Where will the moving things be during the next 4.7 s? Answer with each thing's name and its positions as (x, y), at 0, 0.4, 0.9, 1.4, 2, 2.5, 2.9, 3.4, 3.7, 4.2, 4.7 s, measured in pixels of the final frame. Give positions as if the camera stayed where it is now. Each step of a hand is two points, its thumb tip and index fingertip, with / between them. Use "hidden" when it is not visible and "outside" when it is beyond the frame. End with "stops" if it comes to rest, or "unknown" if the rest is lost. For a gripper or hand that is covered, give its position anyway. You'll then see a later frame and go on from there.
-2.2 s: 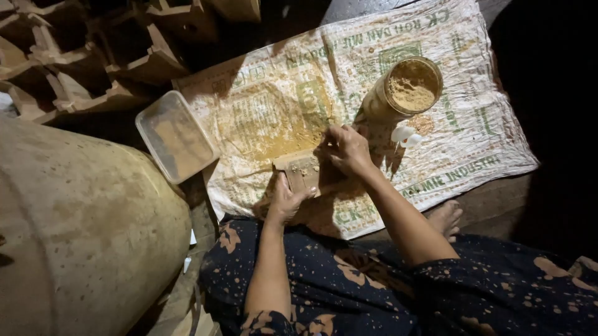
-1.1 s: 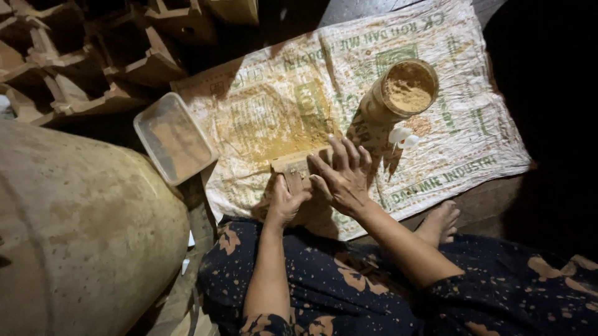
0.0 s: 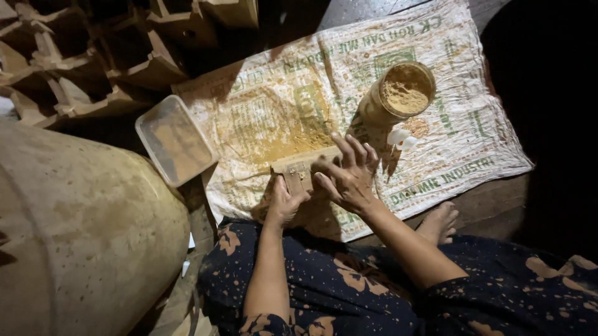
small wooden channel-shaped piece: (308, 171) (306, 172) (306, 172) (307, 173) (313, 175) (324, 175) (319, 175) (321, 171) (320, 169) (319, 173) (319, 175)
left hand: (308, 199)/(292, 183) (307, 202)/(291, 182) (301, 198)/(297, 181) (299, 201)/(294, 185) (310, 199)/(293, 184) (323, 200)/(306, 188) (320, 202)/(307, 189) (312, 202)/(307, 186) (312, 199)/(299, 176) (311, 203)/(307, 188) (312, 203)/(308, 180)
right hand: (316, 174)/(316, 161) (310, 174)/(309, 164) (304, 182)/(301, 168) (304, 179)/(300, 167) (389, 108)/(389, 108) (401, 96)/(401, 101) (325, 171)/(328, 171) (317, 183)/(309, 178) (317, 179)/(307, 173) (318, 174)/(309, 170) (308, 175)/(302, 169)

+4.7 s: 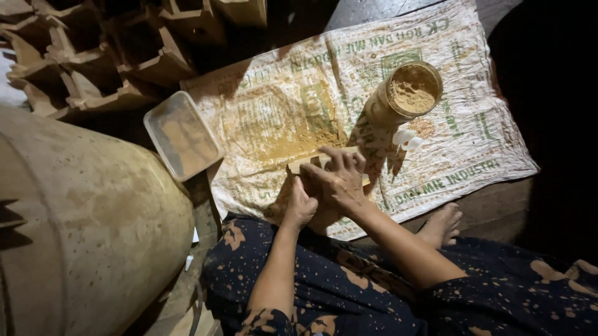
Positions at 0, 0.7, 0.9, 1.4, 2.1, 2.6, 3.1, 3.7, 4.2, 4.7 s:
small white glue bottle: (403, 137) (403, 137) (403, 137) (405, 137) (442, 127) (384, 161) (314, 195) (321, 196) (317, 201) (319, 202)
left hand: (315, 200)/(312, 176) (323, 195)/(305, 180) (326, 197)/(304, 183) (315, 199)/(283, 193) (316, 196)/(285, 191) (285, 194)/(277, 189) (322, 199)/(312, 185) (324, 201)/(322, 188) (329, 204)/(327, 190) (320, 202)/(323, 191)
right hand: (312, 171)/(307, 165) (414, 169)/(430, 162) (412, 159)/(436, 141) (401, 141)/(415, 130) (445, 124)/(453, 121) (396, 152)/(390, 149) (326, 193)/(319, 188) (335, 188)/(327, 189) (334, 188)/(327, 181) (332, 193)/(325, 190)

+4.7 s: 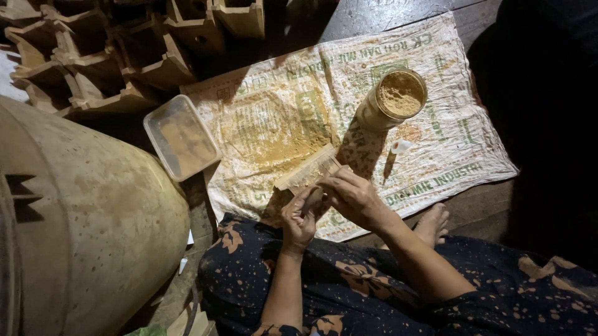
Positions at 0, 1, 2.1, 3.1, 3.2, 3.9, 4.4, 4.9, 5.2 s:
small white glue bottle: (314, 197) (307, 200) (315, 204) (309, 202) (310, 199) (338, 200) (337, 200) stops
left hand: (315, 199)/(318, 188) (312, 200)/(313, 190) (320, 202)/(318, 192) (322, 193)/(312, 191) (311, 196)/(318, 192) (289, 194)/(275, 186) (299, 187)/(294, 191) (295, 185)/(287, 194) (293, 183)/(285, 191)
right hand: (327, 188)/(320, 186) (334, 177)/(328, 168) (330, 189)/(324, 190) (328, 189)/(320, 185) (326, 193)/(318, 175) (332, 212)/(331, 197) (335, 208)/(337, 196) stops

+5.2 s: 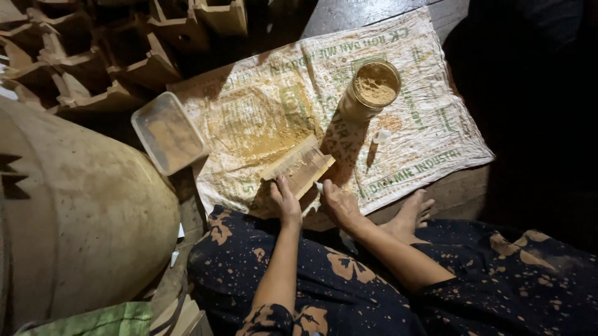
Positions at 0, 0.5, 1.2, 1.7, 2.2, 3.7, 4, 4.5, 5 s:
small white glue bottle: (321, 188) (340, 176) (300, 194) (301, 190) (305, 188) (330, 203) (329, 204) (328, 205) hidden
left hand: (280, 174)/(273, 183) (276, 175)/(274, 180) (315, 190)/(307, 185) (310, 182)/(315, 185) (317, 185)/(315, 184) (333, 201)/(339, 192) (332, 199)/(339, 194) (329, 200)/(339, 199) (326, 199)/(336, 201)
right hand: (325, 200)/(326, 190) (339, 188)/(340, 179) (333, 207)/(324, 178) outside (537, 214)/(552, 200) (356, 231)/(363, 213) (354, 231)/(361, 212) (345, 248)/(348, 221) (353, 255)/(349, 222)

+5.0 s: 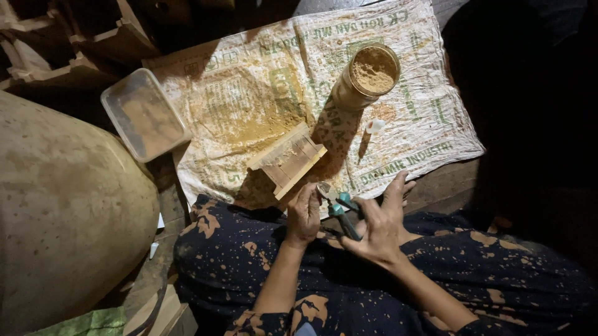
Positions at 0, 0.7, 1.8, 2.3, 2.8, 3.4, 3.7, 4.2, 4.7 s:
small white glue bottle: hidden hidden hidden (301, 201) (290, 191) (299, 177) (285, 175) (363, 154) (339, 157)
green-handled cutting pliers: (341, 207) (338, 209) (354, 202) (439, 173) (435, 180) stops
left hand: (313, 190)/(323, 192) (308, 194)/(322, 201) (319, 199)/(320, 216) (306, 203)/(314, 201) (289, 184)/(304, 188) (227, 186)/(225, 183) (250, 185)/(246, 179) (286, 182)/(271, 178) (283, 181)/(276, 172)
right hand: (339, 247)/(336, 213) (348, 224)/(346, 201) (353, 217)/(359, 197) (449, 175)/(450, 187) (378, 173)/(379, 157) (296, 188)/(298, 173) (282, 184)/(285, 171) (352, 157)/(363, 148) (341, 165)/(343, 148)

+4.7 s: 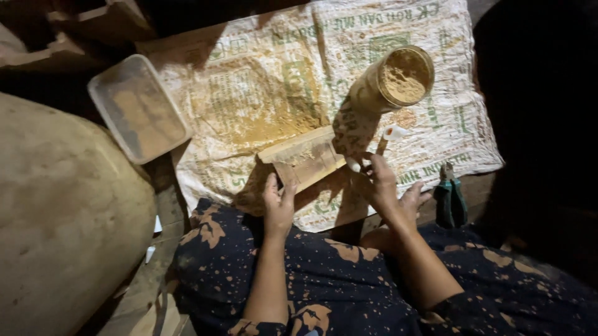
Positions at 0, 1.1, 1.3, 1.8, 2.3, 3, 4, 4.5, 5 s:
small white glue bottle: (354, 165) (343, 170) (341, 171) (343, 171) (341, 170) (345, 170) (342, 170) (343, 169) hidden
left hand: (291, 185)/(283, 175) (299, 198)/(280, 173) (295, 195)/(283, 167) (299, 200)/(284, 175) (295, 197)/(279, 169) (293, 194)/(279, 165) (291, 197)/(298, 183) (293, 196)/(293, 175) (298, 185)/(272, 172)
right hand: (355, 174)/(360, 156) (288, 191)/(282, 162) (275, 188)/(269, 160) (276, 189)/(271, 161) (274, 184)/(264, 154) (280, 176)/(272, 157) (268, 180)/(259, 164) (268, 178)/(256, 159) (336, 154)/(328, 148)

